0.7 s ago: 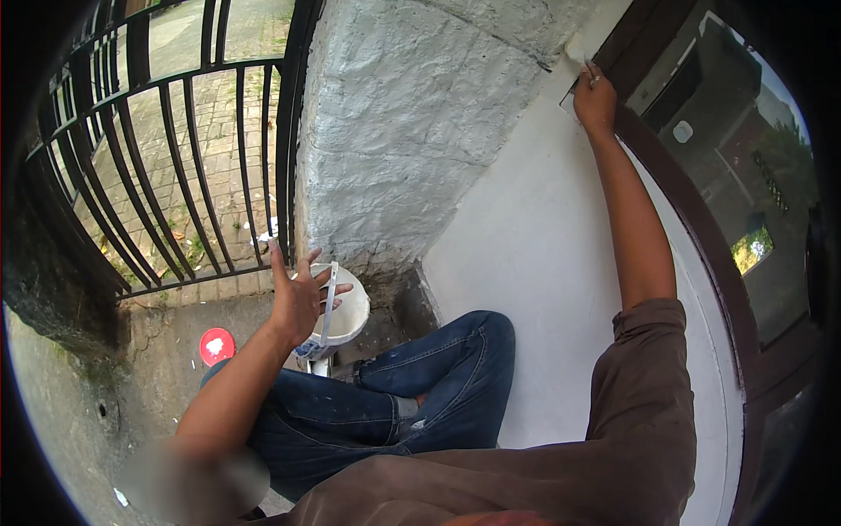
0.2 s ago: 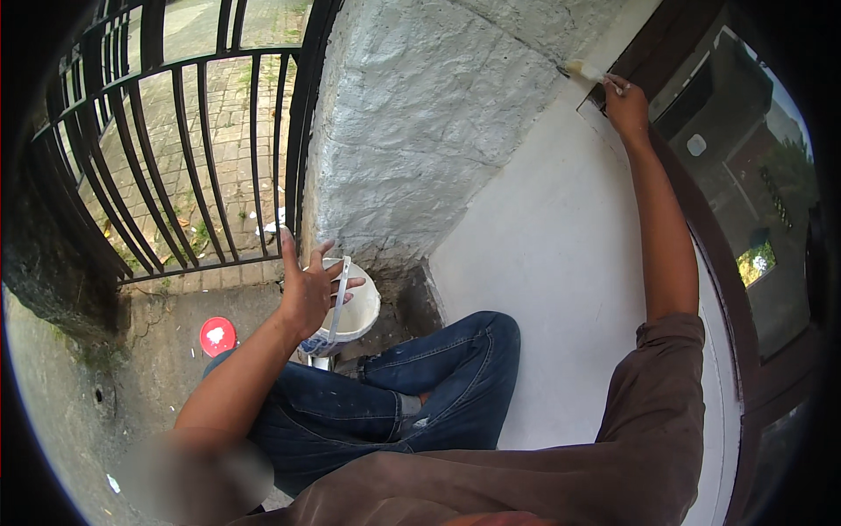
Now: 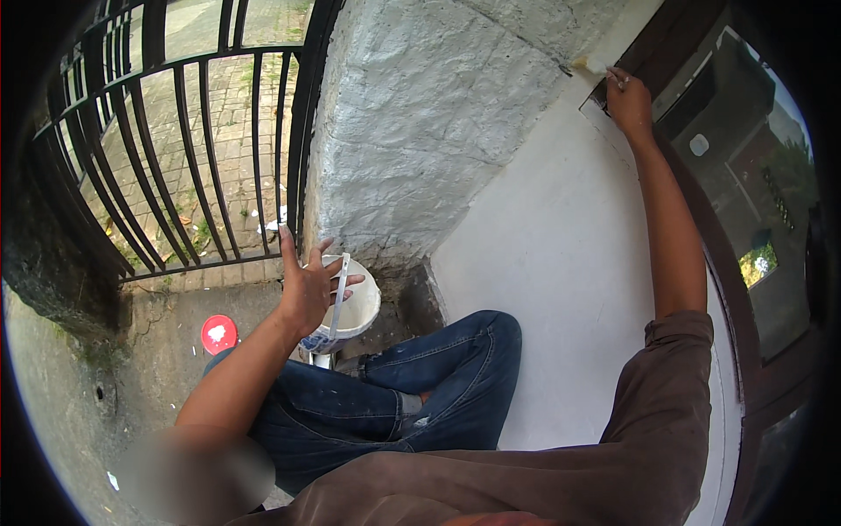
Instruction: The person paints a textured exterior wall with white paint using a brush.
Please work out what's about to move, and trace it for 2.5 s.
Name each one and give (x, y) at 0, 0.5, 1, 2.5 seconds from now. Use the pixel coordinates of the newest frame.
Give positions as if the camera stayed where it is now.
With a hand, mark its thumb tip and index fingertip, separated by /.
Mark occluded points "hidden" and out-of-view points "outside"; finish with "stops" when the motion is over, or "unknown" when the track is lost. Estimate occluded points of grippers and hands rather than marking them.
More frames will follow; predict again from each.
paintbrush with pale handle: (597, 70) (593, 65) (593, 72) (405, 254)
right hand: (609, 74)/(610, 71) (602, 67)/(601, 62) (604, 71)/(603, 66) (415, 260)/(411, 255)

